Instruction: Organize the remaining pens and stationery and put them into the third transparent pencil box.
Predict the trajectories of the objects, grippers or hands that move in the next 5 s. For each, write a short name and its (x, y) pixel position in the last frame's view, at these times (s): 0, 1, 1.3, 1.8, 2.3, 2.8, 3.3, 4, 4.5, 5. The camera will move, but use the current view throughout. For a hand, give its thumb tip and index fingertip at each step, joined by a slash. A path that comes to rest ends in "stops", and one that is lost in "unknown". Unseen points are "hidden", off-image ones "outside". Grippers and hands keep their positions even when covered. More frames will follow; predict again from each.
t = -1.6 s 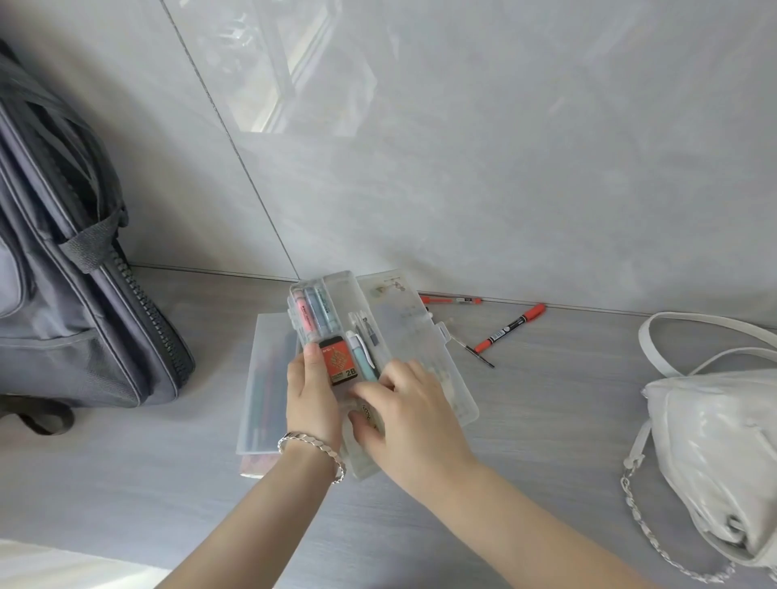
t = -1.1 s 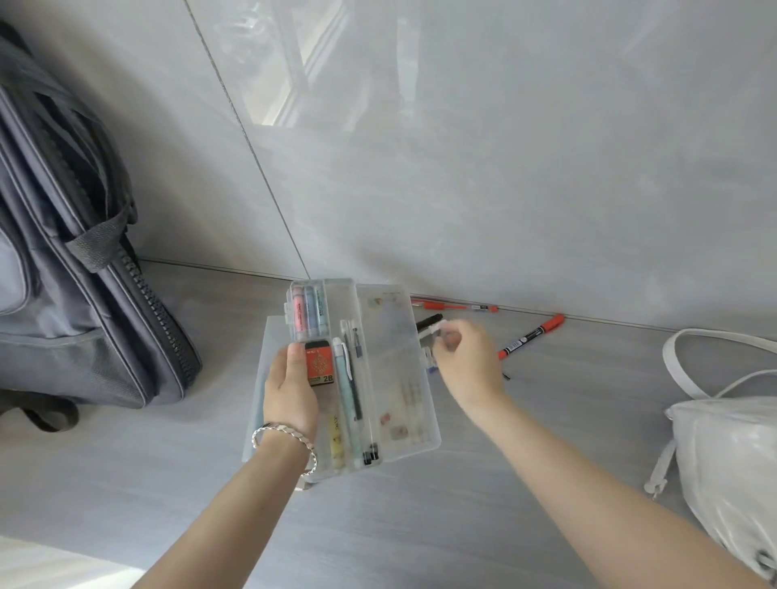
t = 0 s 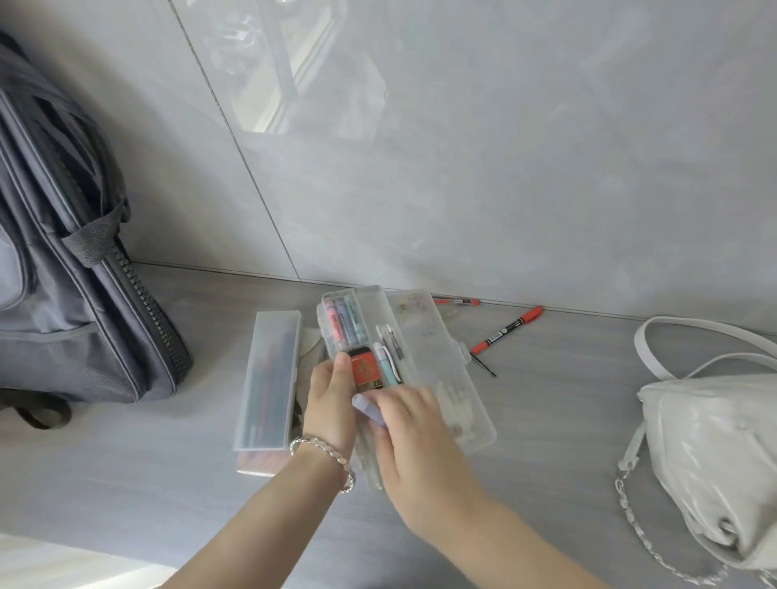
clear double-sided pencil box with stickers: (395, 374) (404, 376) (412, 388) (401, 403) (403, 409) (404, 419) (420, 462) (373, 434) (340, 421) (385, 425)
small pastel highlighter: (369, 409) (385, 486) (385, 486) (385, 486) hidden hidden hidden hidden hidden hidden
bunch of black, white and clear pens: (398, 334) (398, 334) (398, 334) (398, 334) (398, 334) (398, 334) (398, 334) (398, 334) (383, 323) (403, 404)
left hand: (344, 348)/(358, 358) (347, 345)/(367, 351) (351, 350)/(375, 355) (339, 349)/(373, 354) (390, 381)/(395, 373) (405, 361)/(414, 375) (420, 385)/(416, 416) (316, 355)/(328, 382) (296, 346)/(297, 384) (326, 345)/(340, 366)
right hand: (370, 416)/(349, 398) (392, 425)/(382, 400) (385, 447)/(380, 421) (477, 375)/(452, 382) (411, 424)/(438, 367) (393, 434)/(407, 382) (418, 426)/(431, 366) (466, 393)/(448, 382) (418, 332)/(389, 310) (464, 347)/(421, 357)

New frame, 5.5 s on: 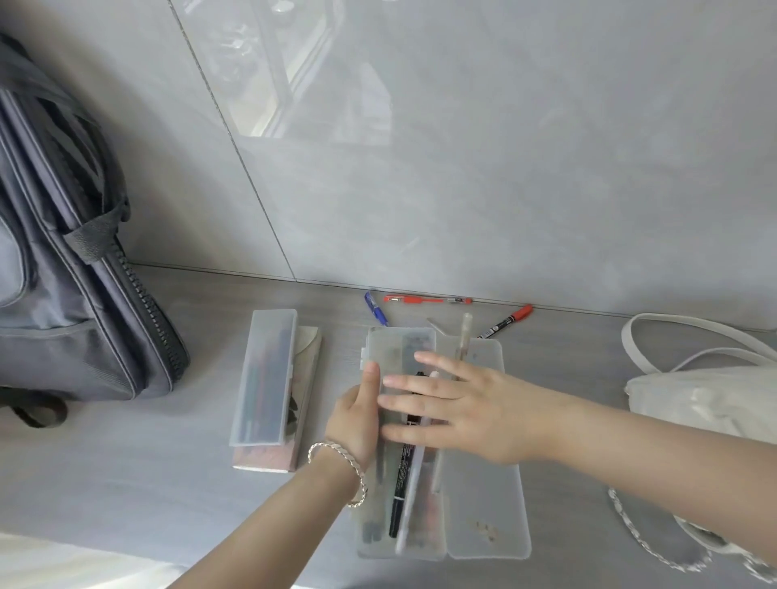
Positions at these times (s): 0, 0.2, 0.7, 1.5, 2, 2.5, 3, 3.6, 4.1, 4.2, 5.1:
clear double-sided pencil box with stickers: (437, 447) (441, 448) (430, 427) (435, 440) (409, 411) (397, 412) (408, 422) (434, 444) (441, 429) (440, 428) (379, 404)
bunch of black, white and clear pens: (410, 461) (413, 460) (405, 447) (426, 462) (428, 483) stops
black marker with red caps: (506, 322) (506, 322) (506, 322) (506, 322) (495, 332) (489, 346) (523, 304) (438, 373) (415, 457) (403, 456) (319, 379)
thin pen refill with black end: (437, 328) (437, 328) (437, 328) (437, 328) (437, 328) (461, 323) (484, 300) (398, 431) stops
red gel pen: (427, 299) (427, 299) (427, 299) (427, 299) (427, 299) (427, 299) (427, 299) (427, 299) (427, 299) (427, 299) (412, 299)
left hand: (371, 356)/(397, 382) (371, 358)/(384, 394) (361, 354)/(388, 392) (378, 363)/(395, 393) (363, 341)/(357, 380) (342, 346)/(348, 379) (353, 352)/(365, 392) (377, 359)/(394, 389) (380, 347)/(407, 372) (378, 346)/(406, 365) (339, 335)/(347, 359)
right hand: (449, 392)/(388, 406) (459, 371)/(408, 376) (434, 459)/(400, 421) (409, 426)/(411, 371) (504, 320)/(517, 317) (479, 355)/(488, 358) (491, 301)/(491, 318) (412, 367)/(407, 329) (392, 388)/(393, 364) (390, 395)/(398, 366) (427, 299)/(415, 294)

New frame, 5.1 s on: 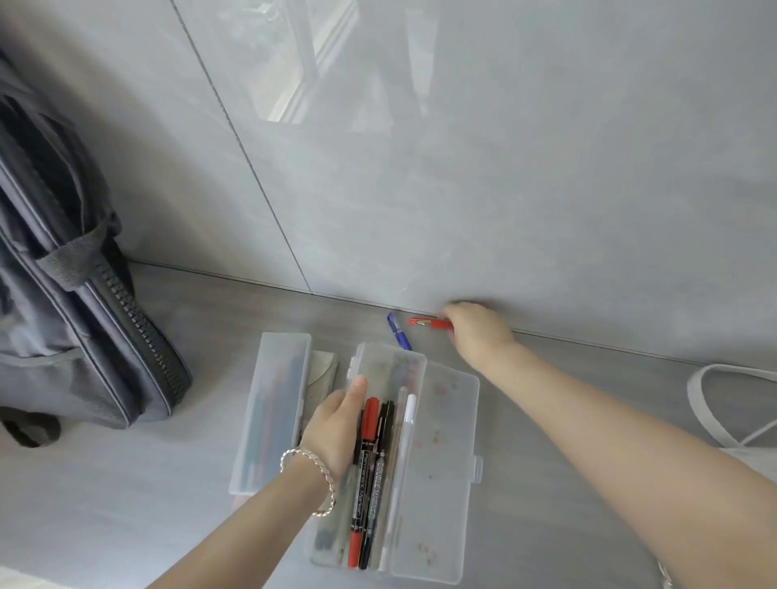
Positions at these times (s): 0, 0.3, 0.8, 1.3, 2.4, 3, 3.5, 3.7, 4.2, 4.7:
clear double-sided pencil box with stickers: (398, 461) (370, 437) (353, 451) (439, 483) (480, 538) outside outside (491, 585) (484, 558) (469, 537)
red gel pen: (439, 324) (417, 309) (408, 316) (432, 421) outside outside outside outside (401, 585) (401, 585)
blue-capped pen: (399, 334) (399, 334) (405, 322) (418, 477) outside stops
left hand: (356, 374)/(364, 403) (322, 359)/(343, 388) (306, 370)/(320, 400) (371, 381)/(416, 401) (404, 420)/(435, 440) (403, 435)/(452, 447) (413, 445)/(448, 454) (420, 442)/(447, 443) (462, 481)/(434, 464) (422, 418)/(427, 454)
right hand: (457, 326)/(443, 317) (434, 322)/(432, 309) (421, 336)/(420, 336) (400, 422)/(413, 365) (430, 524)/(452, 475) (412, 545)/(408, 445) (409, 532)/(418, 449) (413, 541)/(421, 460) (469, 548)/(477, 464) (569, 488)/(517, 478)

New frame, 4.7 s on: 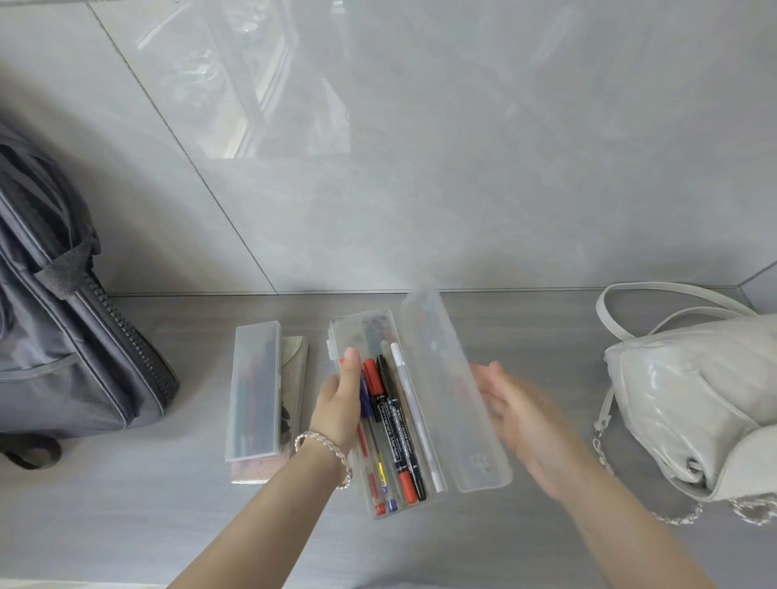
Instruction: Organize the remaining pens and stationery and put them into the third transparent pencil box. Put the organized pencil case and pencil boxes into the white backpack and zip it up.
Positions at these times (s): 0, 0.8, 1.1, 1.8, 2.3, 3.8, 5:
clear double-sided pencil box with stickers: (407, 407) (379, 425) (337, 416) (332, 421) stops
white quilted backpack: (698, 407) (698, 407) (698, 407) (723, 398) (704, 398) (481, 407) (488, 382)
left hand: (364, 337)/(384, 384) (424, 399)/(365, 370) (372, 395)/(311, 346) (491, 393)/(487, 378) (528, 406)/(525, 396) (455, 414)/(445, 412) (452, 392)/(463, 350)
right hand: (480, 365)/(446, 372) (372, 437)/(398, 406) (400, 439)/(392, 431) (642, 379)/(637, 362) (745, 460)/(737, 427) (485, 431)/(483, 439) (499, 382)/(513, 383)

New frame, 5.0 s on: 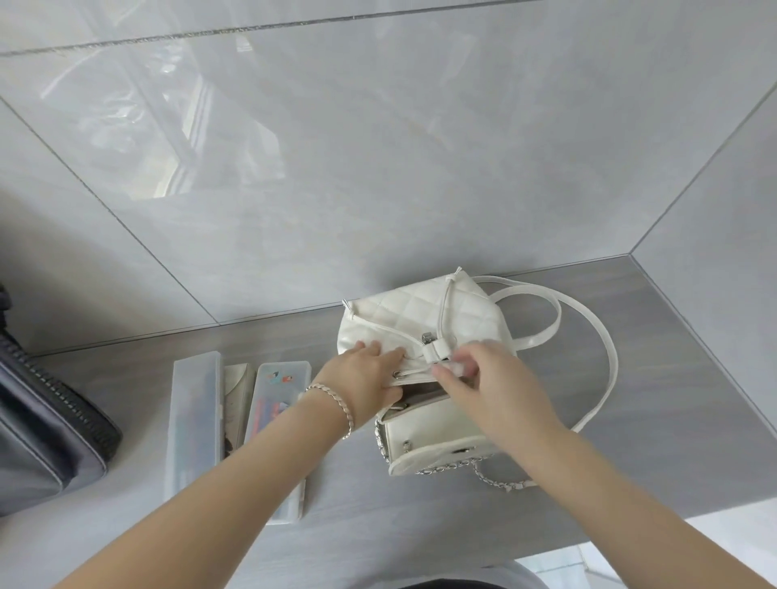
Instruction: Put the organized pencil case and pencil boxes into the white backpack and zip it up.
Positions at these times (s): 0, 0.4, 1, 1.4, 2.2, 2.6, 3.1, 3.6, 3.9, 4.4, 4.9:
clear double-sided pencil box with stickers: (276, 431) (276, 431) (276, 431) (276, 431) (276, 431) (276, 431) (272, 408) (407, 355) (422, 293) (377, 366) (446, 389)
white quilted backpack: (427, 370) (426, 383) (422, 389) (430, 378) (416, 402) (404, 395) (406, 394) (421, 414) (420, 415) (420, 407) (436, 419)
left hand: (394, 385)/(401, 345) (398, 419)/(402, 386) (390, 414)/(397, 380) (403, 326)/(376, 352) (340, 328)/(364, 333) (294, 352)/(296, 343) (316, 386)/(277, 343) (415, 338)/(401, 318) (329, 390)/(360, 348) (319, 389)/(361, 325) (340, 405)/(378, 338)
right hand: (426, 365)/(442, 365) (415, 377)/(442, 384) (416, 284)/(448, 253) (423, 419)/(415, 385) (390, 427)/(395, 408) (410, 353)/(419, 319) (394, 324)/(398, 319) (400, 302)/(397, 305) (421, 274)/(440, 254) (397, 392)/(404, 347) (386, 402)/(365, 370)

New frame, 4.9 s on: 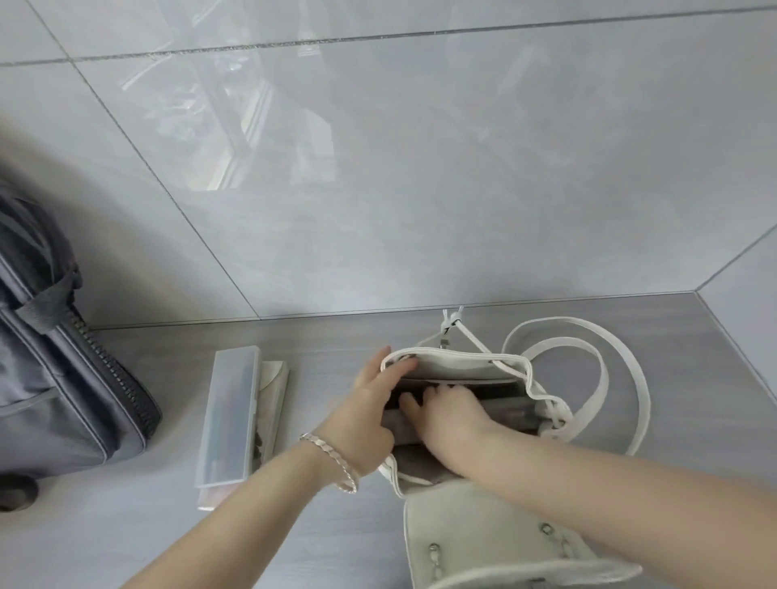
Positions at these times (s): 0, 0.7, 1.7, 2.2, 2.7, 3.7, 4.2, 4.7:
clear double-sided pencil box with stickers: (486, 419) (419, 426) (392, 438) stops
slim frosted pencil box: (229, 415) (229, 415) (453, 375) (453, 379) (443, 473) (498, 408) (464, 401) (417, 407)
white quilted backpack: (471, 449) (456, 457) (466, 477) (463, 459) (468, 459) (469, 470) (460, 462) (459, 464)
left hand: (373, 420)/(419, 356) (389, 430)/(418, 382) (472, 413)/(438, 360) (365, 411)/(399, 361) (364, 426)/(396, 367) (368, 436)/(401, 374) (365, 427)/(401, 367) (361, 405)/(382, 395)
right hand: (418, 421)/(399, 385) (428, 447)/(441, 403) (430, 341)/(416, 350) (431, 403)/(434, 385) (430, 433)/(406, 419) (395, 426)/(389, 390) (411, 416)/(427, 394) (425, 406)/(437, 396)

